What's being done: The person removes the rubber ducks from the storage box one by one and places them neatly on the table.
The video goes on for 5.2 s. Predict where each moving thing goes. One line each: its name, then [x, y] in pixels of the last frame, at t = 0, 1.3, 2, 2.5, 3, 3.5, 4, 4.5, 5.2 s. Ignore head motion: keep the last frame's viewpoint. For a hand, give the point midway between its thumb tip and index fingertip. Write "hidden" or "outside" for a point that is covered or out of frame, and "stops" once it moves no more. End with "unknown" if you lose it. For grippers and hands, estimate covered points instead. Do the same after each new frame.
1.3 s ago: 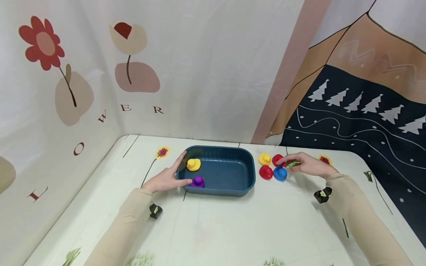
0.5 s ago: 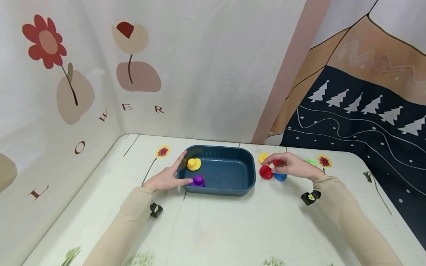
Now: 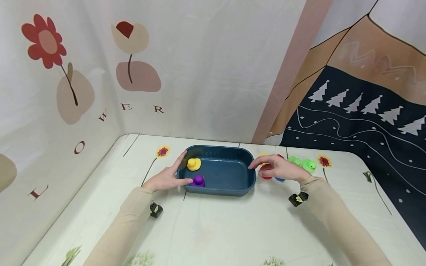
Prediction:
purple rubber duck: [198, 182] [198, 182] [198, 182] [198, 182] [198, 182] [198, 182] [198, 182] [201, 181] [211, 176]
right hand: [249, 172] [219, 183] [206, 185] [197, 181] [194, 179] [193, 181] [194, 182] [196, 179] [208, 172]

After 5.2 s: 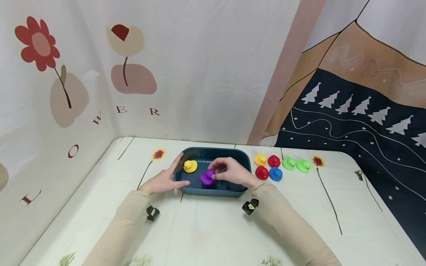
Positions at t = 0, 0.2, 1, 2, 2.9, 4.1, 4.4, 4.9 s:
purple rubber duck: [208, 177] [213, 174] [232, 171] [258, 165] [278, 165] [292, 174] stops
right hand: [204, 174] [210, 171] [229, 167] [256, 161] [278, 162] [291, 171] stops

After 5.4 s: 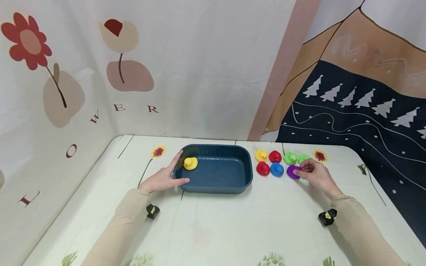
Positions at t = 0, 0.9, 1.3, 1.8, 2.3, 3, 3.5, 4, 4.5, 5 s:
right hand: [292, 170] [295, 165] [289, 161] [275, 162] [261, 162] [246, 162] [233, 165] [220, 164] [211, 157] [200, 149]

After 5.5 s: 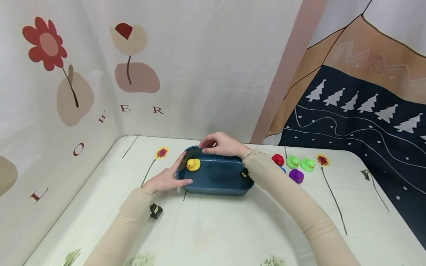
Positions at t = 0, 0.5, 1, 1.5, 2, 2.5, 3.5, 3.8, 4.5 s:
yellow rubber duck: [193, 165] [193, 165] [193, 165] [192, 164] [194, 169] [195, 171] [197, 166] [201, 164] [216, 164]
right hand: [195, 150] [189, 157] [186, 160] [186, 160] [187, 166] [187, 169] [189, 164] [193, 163] [208, 163]

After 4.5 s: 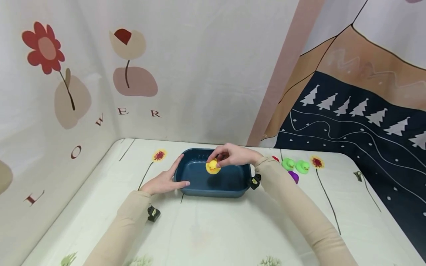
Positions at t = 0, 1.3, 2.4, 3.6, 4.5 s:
yellow rubber duck: [213, 167] [242, 174] [270, 182] [302, 188] [310, 184]
right hand: [206, 166] [237, 173] [265, 182] [298, 187] [306, 185]

